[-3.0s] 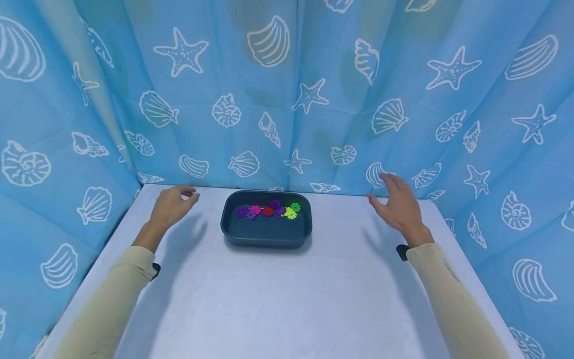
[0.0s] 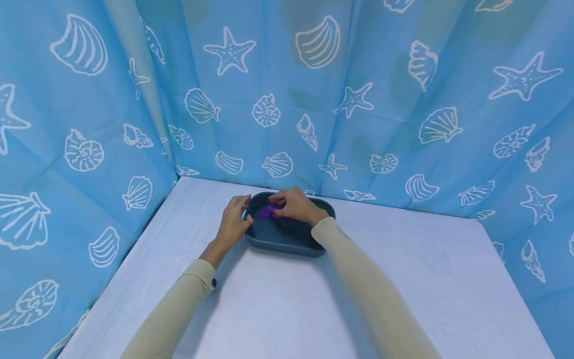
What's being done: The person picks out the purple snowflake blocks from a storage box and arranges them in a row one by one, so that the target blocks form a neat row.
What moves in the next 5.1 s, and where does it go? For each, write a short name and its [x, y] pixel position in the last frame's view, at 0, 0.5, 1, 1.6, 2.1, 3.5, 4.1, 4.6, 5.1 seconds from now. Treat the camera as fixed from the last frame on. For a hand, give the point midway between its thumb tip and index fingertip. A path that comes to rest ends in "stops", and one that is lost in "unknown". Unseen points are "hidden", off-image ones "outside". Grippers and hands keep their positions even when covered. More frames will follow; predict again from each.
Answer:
purple snowflake block: [272, 209] [322, 190] [348, 212] [349, 225] stops
purple snowflake block: [264, 212] [264, 212] [264, 212] [264, 212] [264, 212] [264, 213] [265, 215] [266, 212] [299, 190]
right hand: [277, 205] [323, 189] [350, 211] [350, 222] [351, 220] [268, 213] [269, 217] [269, 210] [300, 189]

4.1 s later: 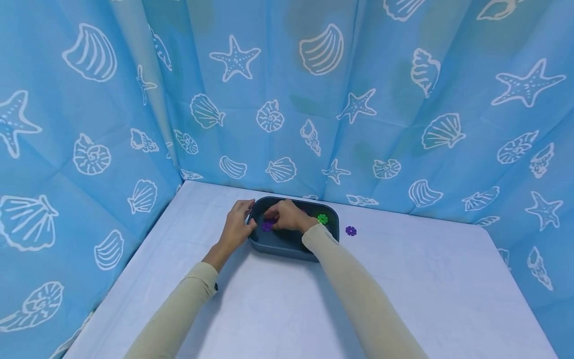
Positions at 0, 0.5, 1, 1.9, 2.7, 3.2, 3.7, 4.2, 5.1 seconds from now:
purple snowflake block: [268, 218] [269, 216] [302, 194] [362, 230] stops
right hand: [272, 221] [272, 214] [303, 193] [362, 227] [362, 229] [355, 211] [298, 194] [271, 217] [265, 225]

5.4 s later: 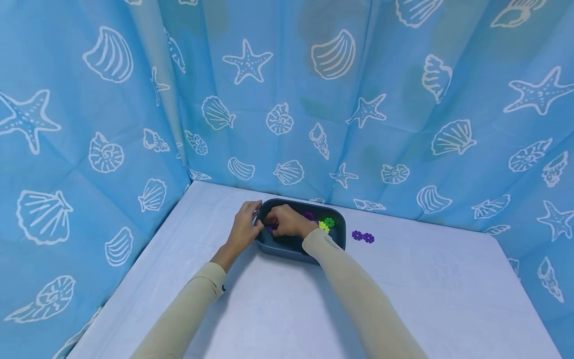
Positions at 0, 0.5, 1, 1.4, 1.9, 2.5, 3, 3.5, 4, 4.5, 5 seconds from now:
purple snowflake block: [271, 227] [272, 225] [301, 206] [347, 207] [381, 232] [382, 239] stops
right hand: [272, 226] [273, 226] [301, 205] [345, 207] [377, 229] [379, 237] [379, 236] [378, 236] [368, 217] [314, 207] [310, 215]

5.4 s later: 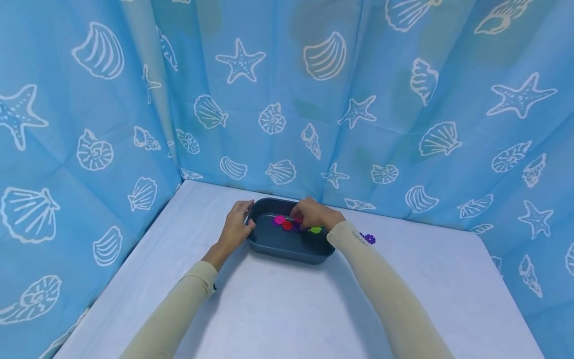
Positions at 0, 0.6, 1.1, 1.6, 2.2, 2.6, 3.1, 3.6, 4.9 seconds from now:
purple snowflake block: [295, 222] [293, 225] [293, 227] [297, 216] [344, 210] [375, 227] [383, 239] stops
right hand: [299, 222] [297, 226] [294, 228] [298, 218] [342, 210] [373, 224] [381, 236] [380, 237] [295, 205]

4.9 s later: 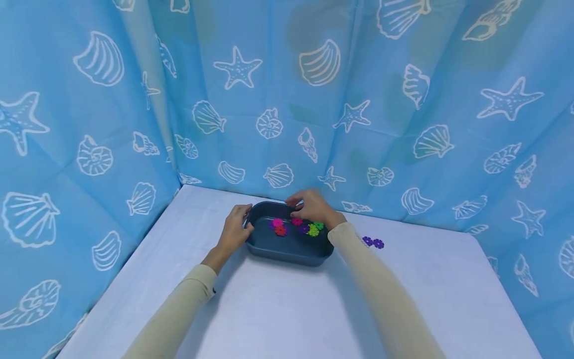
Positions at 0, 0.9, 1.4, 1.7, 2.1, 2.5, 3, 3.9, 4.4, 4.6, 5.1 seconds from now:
purple snowflake block: hidden [283, 228] [284, 227] [285, 220] [302, 207] [343, 207] [382, 229] [391, 244] stops
right hand: [293, 208] [284, 229] [284, 227] [287, 219] [303, 207] [343, 207] [381, 228] [389, 243] [384, 229] [366, 211] [304, 199]

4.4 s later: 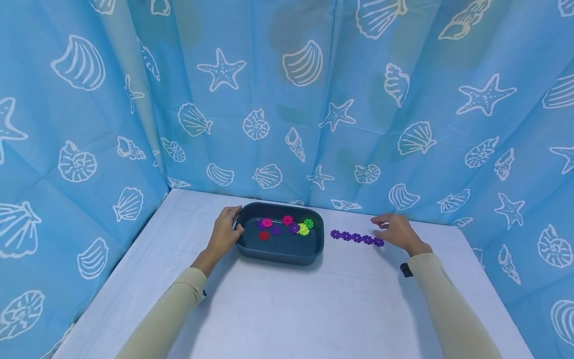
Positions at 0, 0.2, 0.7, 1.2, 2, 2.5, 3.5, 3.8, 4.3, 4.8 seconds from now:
purple snowflake block: [276, 230] [276, 230] [276, 230] [276, 230] [275, 229] [275, 229] [303, 201] [336, 202] [381, 228] [390, 241]
right hand: [372, 225] [354, 208] [293, 198] [275, 216] [276, 228] [275, 228] [303, 202] [333, 201] [377, 226] [385, 238]

